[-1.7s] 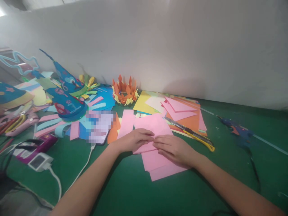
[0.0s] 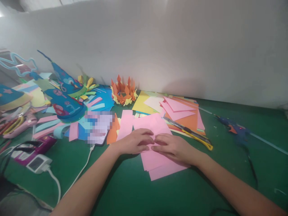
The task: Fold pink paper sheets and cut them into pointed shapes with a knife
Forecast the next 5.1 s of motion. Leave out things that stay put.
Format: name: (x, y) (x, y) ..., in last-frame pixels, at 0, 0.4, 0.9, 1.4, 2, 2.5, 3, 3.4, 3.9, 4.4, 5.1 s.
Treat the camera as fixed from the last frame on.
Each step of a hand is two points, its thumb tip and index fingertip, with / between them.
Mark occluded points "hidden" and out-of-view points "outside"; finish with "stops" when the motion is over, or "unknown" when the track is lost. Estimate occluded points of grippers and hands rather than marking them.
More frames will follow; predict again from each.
yellow utility knife: (190, 132) (190, 132) (190, 132) (190, 132) (190, 132) (190, 132) (190, 132) (190, 132) (187, 131) (182, 130) (181, 139)
left hand: (150, 148)/(154, 145) (148, 146)/(154, 145) (148, 147)/(155, 146) (148, 147)/(155, 146) (142, 142)/(154, 146) (138, 147)/(152, 146) (141, 143)/(153, 144) (147, 146)/(155, 144) (149, 149)/(155, 142) (150, 152)/(157, 144) (148, 141)/(156, 139)
right hand: (159, 151)/(151, 148) (160, 151)/(151, 149) (163, 150)/(155, 150) (172, 147)/(169, 152) (158, 154)/(149, 152) (148, 156)/(140, 154) (143, 158)/(134, 156) (154, 156)/(148, 156) (185, 132)/(182, 128) (185, 135)/(176, 128) (183, 140)/(169, 140)

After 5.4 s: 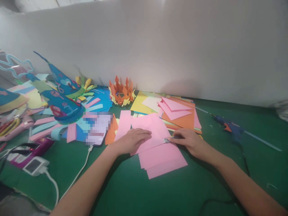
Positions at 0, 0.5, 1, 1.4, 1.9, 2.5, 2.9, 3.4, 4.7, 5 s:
yellow utility knife: (178, 138) (179, 140) (178, 139) (178, 139) (177, 141) (175, 143) (173, 144) (170, 144) (165, 146) (163, 147)
left hand: (146, 139)/(153, 139) (146, 140)/(153, 139) (146, 140)/(154, 137) (147, 140)/(154, 138) (147, 139)/(151, 141) (145, 140)/(147, 142) stops
right hand: (181, 139)/(166, 139) (183, 141)/(168, 141) (179, 142)/(167, 141) (181, 142)/(167, 141) (180, 144)/(167, 142) (176, 146)/(164, 144) (173, 147)/(162, 145) (171, 148)/(160, 147) (168, 151)/(156, 149) (165, 151)/(154, 149)

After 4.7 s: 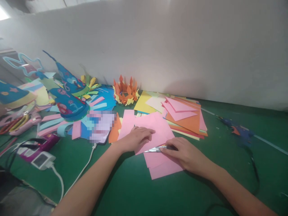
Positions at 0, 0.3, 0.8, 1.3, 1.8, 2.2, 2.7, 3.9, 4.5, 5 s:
yellow utility knife: (169, 148) (168, 148) (165, 150) (161, 153) (171, 152) (172, 152) (172, 152) (173, 150) (192, 128) (194, 131)
pink paper with pointed edge: (155, 128) (155, 128) (155, 128) (156, 128) (155, 128) (155, 128) (155, 126) (177, 107) stops
small pink paper strip: hidden hidden hidden hidden (159, 146) (160, 146) (160, 146) (130, 131) (125, 127) (123, 128)
large pink paper sheet: (158, 158) (158, 158) (158, 158) (158, 158) (158, 158) (158, 158) (158, 158) (158, 158) (158, 158) (159, 138)
left hand: (150, 140)/(151, 143) (150, 140)/(151, 143) (150, 140)/(151, 143) (149, 140)/(150, 143) (155, 152)/(157, 140) (153, 151)/(156, 144) (153, 150)/(156, 142) (129, 125)/(132, 125) (131, 124)/(134, 121) (137, 127)/(133, 122)
right hand: (172, 152)/(160, 150) (170, 153)/(158, 150) (167, 154)/(156, 152) (164, 157)/(152, 155) (178, 147)/(167, 143) (163, 129)/(156, 120) (165, 131)/(158, 127) (180, 153)/(175, 147) (184, 129)/(188, 124) (159, 138)/(156, 123)

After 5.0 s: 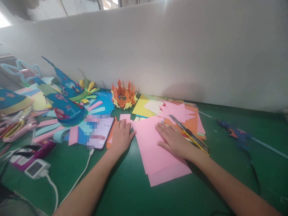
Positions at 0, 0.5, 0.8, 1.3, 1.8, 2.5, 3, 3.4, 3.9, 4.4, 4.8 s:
large pink paper sheet: (157, 143) (159, 151) (159, 150) (159, 154) (161, 156) (163, 151) (155, 134) (161, 140) (158, 144) (159, 146) (157, 141)
left hand: (135, 131)/(131, 126) (138, 131)/(138, 123) (144, 139)/(140, 125) (143, 133)/(139, 121) (145, 135)/(142, 126) (143, 129)/(142, 130) (135, 128)/(131, 125) (141, 137)/(138, 123) (143, 131)/(140, 124) (145, 132)/(141, 126) (140, 131)/(138, 125)
right hand: (158, 142)/(154, 127) (161, 144)/(160, 129) (162, 142)/(160, 128) (167, 135)/(175, 116) (167, 133)/(171, 119) (168, 134)/(173, 118) (171, 131)/(178, 118) (173, 130)/(181, 118) (174, 134)/(172, 136) (174, 130)/(167, 126) (169, 133)/(174, 129)

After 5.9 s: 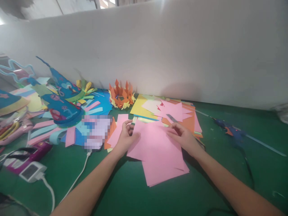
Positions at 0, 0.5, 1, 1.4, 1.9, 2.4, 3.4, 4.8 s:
large pink paper sheet: (156, 144) (156, 163) (163, 153) (164, 153) (161, 151) (158, 152) stops
left hand: (140, 133)/(132, 122) (151, 144)/(152, 133) (147, 139)/(149, 141) (145, 141)/(152, 142) (144, 142)/(147, 141) (143, 141)/(144, 145) (145, 144)/(145, 140) (146, 145)/(145, 131)
right hand: (167, 131)/(171, 131) (161, 139)/(162, 127) (173, 128)/(174, 121) (166, 132)/(165, 132) (154, 150)/(149, 149) (152, 156)/(147, 153) (156, 159)/(148, 154) (156, 159)/(148, 156)

